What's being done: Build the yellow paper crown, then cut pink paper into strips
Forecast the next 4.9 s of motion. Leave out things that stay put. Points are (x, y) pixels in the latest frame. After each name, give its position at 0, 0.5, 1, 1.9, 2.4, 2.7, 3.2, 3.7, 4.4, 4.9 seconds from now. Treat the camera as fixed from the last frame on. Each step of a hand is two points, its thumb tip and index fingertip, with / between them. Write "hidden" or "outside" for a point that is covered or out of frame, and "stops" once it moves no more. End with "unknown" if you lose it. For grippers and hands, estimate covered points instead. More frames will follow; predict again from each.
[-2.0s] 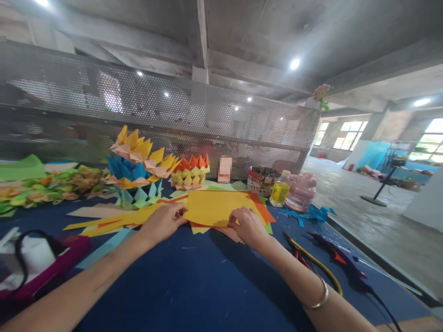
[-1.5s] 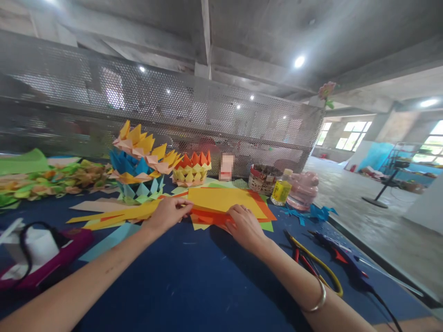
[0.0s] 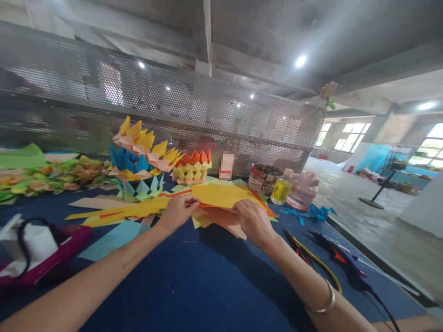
pink paper sheet: (225, 221) (224, 216) (223, 211) (230, 209) (227, 206) (220, 195) (190, 216) (222, 206) (208, 208) (199, 197)
right hand: (238, 209)/(233, 213) (241, 202)/(234, 208) (245, 200)/(244, 207) (262, 188)/(257, 188) (262, 185)/(260, 187) (269, 194)/(266, 191) (256, 240)/(249, 244) (257, 193)/(252, 193) (238, 233)/(237, 232) (234, 224)/(238, 226)

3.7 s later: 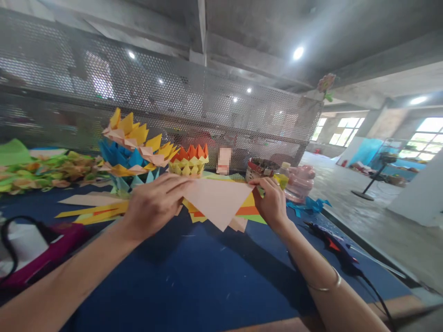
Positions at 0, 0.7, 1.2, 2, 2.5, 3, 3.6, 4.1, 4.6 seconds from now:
pink paper sheet: (219, 200) (206, 202) (196, 192) (162, 204) (199, 215) (167, 228) (170, 240) (164, 239) (156, 245)
pink paper sheet: (237, 224) (231, 222) (226, 221) (243, 196) (261, 176) (235, 223) (230, 225) (228, 226) (226, 232)
left hand: (181, 191)/(198, 185) (189, 204)/(190, 211) (190, 200)/(184, 208) (196, 207)/(202, 213) (220, 242)/(230, 237) (218, 248)/(208, 264) (186, 203)/(183, 198) (184, 197)/(182, 194) (187, 198)/(184, 192)
right hand: (255, 186)/(250, 187) (236, 227)/(235, 225) (232, 218)/(236, 219) (282, 171)/(280, 174) (293, 177)/(289, 167) (208, 228)/(198, 220) (216, 225)/(218, 214) (205, 236)/(216, 229) (208, 239)/(212, 237)

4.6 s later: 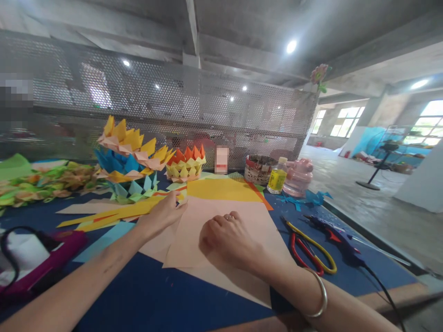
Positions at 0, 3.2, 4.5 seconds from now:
pink paper sheet: (158, 247) (200, 188) hidden
pink paper sheet: (225, 231) (203, 186) (209, 178)
left hand: (185, 199)/(182, 194) (179, 189)/(176, 183) (182, 196)/(180, 190)
right hand: (207, 238)/(212, 236) (236, 193)/(234, 189) (238, 190)/(236, 190)

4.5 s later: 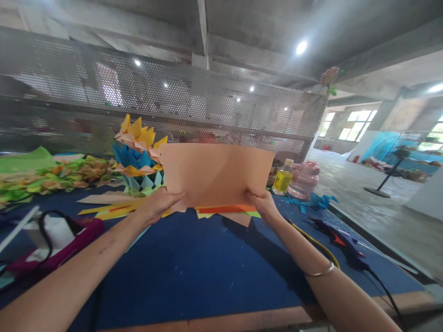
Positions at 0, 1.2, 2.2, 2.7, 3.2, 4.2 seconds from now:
pink paper sheet: (217, 176) (214, 183) (214, 188) (220, 226) (211, 250) (219, 252)
left hand: (191, 192)/(188, 187) (191, 199)/(190, 195) (190, 201)/(191, 198) (180, 245)/(188, 238) (182, 270)/(195, 251) (150, 234)/(150, 220)
right hand: (244, 189)/(242, 189) (244, 191)/(242, 193) (261, 180)/(250, 188) (257, 215)/(264, 220) (231, 260)/(231, 230) (210, 290)/(188, 283)

